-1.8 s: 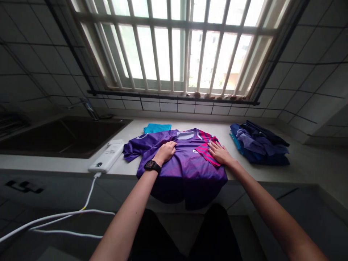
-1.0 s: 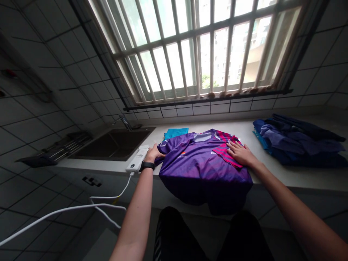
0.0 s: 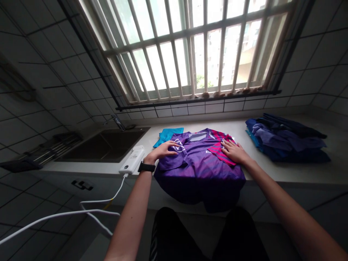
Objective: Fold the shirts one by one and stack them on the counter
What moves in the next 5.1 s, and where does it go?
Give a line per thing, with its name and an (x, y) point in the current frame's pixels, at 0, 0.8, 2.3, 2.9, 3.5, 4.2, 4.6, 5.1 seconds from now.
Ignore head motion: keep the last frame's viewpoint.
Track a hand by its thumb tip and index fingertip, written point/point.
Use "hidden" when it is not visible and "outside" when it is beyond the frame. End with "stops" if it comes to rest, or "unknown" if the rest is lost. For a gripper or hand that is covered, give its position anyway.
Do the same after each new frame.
purple shirt with pink striped sleeve: (198, 167) (200, 165) (198, 180) (209, 168) (208, 172) (213, 157) stops
left hand: (178, 153)/(179, 148) (177, 144)/(175, 139) (175, 173)/(181, 173) (186, 143)/(192, 143) (184, 170)/(194, 165) (192, 137)/(198, 134) (179, 146)/(185, 144) (186, 166)/(190, 168)
right hand: (221, 149)/(219, 142) (224, 133)/(222, 133) (235, 174)/(232, 178) (234, 139)/(230, 141) (243, 163)/(234, 161) unknown

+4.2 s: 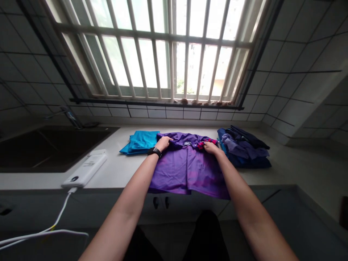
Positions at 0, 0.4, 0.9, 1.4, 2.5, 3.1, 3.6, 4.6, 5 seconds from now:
left hand: (168, 143)/(175, 140) (152, 153)/(160, 150) (158, 175)/(162, 177) (173, 171)/(172, 162) (173, 152)/(174, 146) (182, 163)/(176, 153) (169, 193)/(176, 172) (176, 165)/(176, 155) (175, 168)/(176, 160)

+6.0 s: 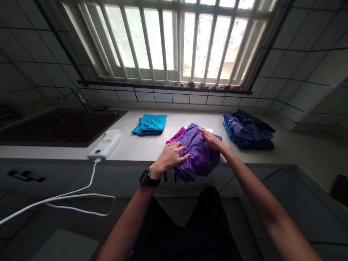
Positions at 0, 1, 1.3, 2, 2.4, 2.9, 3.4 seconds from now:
purple shirt with pink striped sleeve: (194, 150) (192, 149) (192, 139) (195, 143) (194, 142) (184, 151) (151, 115)
left hand: (189, 156)/(185, 150) (170, 160)/(175, 159) (179, 133)/(177, 127) (186, 144)/(186, 139) (188, 147)/(193, 137) (175, 145)/(177, 143) (150, 117)/(146, 113)
right hand: (199, 136)/(195, 131) (206, 166)/(195, 162) (212, 139)/(208, 132) (211, 136)/(209, 134) (203, 139)/(202, 134) (197, 138)/(195, 133) (158, 107)/(157, 101)

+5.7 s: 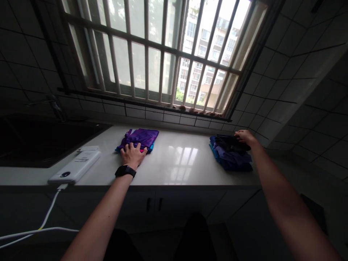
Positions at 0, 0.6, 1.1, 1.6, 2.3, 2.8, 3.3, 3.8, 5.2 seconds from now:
dark navy shirt with patterned sleeves: (233, 143) (230, 138) (186, 146) (173, 159) (179, 157) (177, 169) (176, 160) (159, 146) (178, 172)
left hand: (145, 148)/(139, 145) (145, 148)/(139, 145) (145, 149)/(140, 145) (146, 148)/(142, 144) (160, 164)/(158, 164) (157, 137)/(156, 144) (150, 135)/(143, 130) (109, 115)/(92, 119) (192, 167)/(185, 149)
right hand: (235, 133)/(235, 134) (238, 113)/(236, 113) (207, 107)/(204, 106) (168, 171)/(171, 156) (184, 150)/(176, 155) (177, 166)/(177, 163) (201, 142)/(196, 139) (205, 135)/(204, 134) (184, 137)/(182, 137)

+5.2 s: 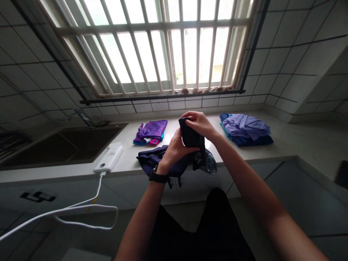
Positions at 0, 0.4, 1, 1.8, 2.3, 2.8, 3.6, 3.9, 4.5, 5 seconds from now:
dark navy shirt with patterned sleeves: (182, 152) (181, 147) (176, 132) (190, 154) (188, 158) (188, 155) (188, 156) (189, 158) (188, 158) (193, 157)
left hand: (197, 147)/(188, 131) (169, 124)/(168, 133) (134, 116)/(137, 119) (140, 114)/(140, 123) unknown
right hand: (182, 119)/(181, 119) (191, 143)/(193, 140) (206, 116)/(204, 114) (203, 104)/(205, 105) (191, 145)/(192, 141) (196, 141)/(200, 135) (196, 142)/(196, 137) (195, 142)/(196, 137) (196, 142)/(196, 137) (199, 131)/(200, 132)

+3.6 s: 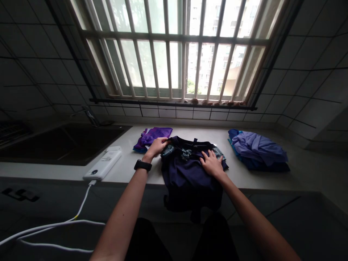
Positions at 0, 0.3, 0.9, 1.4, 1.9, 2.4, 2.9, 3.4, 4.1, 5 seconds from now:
left hand: (172, 141)/(170, 144) (163, 142)/(159, 144) (157, 138)/(157, 138) (171, 151)/(169, 146) (165, 144)/(163, 141) (180, 157)/(175, 151) (155, 141)/(153, 143) (170, 151)/(169, 149) (159, 141)/(158, 138) (162, 145)/(164, 145)
right hand: (201, 157)/(202, 151) (201, 157)/(202, 151) (201, 158)/(201, 151) (205, 146)/(206, 146) (183, 142)/(185, 143) (187, 142)/(190, 136) (186, 149)/(184, 147) (187, 148)/(185, 145) (211, 153)/(216, 152) (191, 156)/(188, 151)

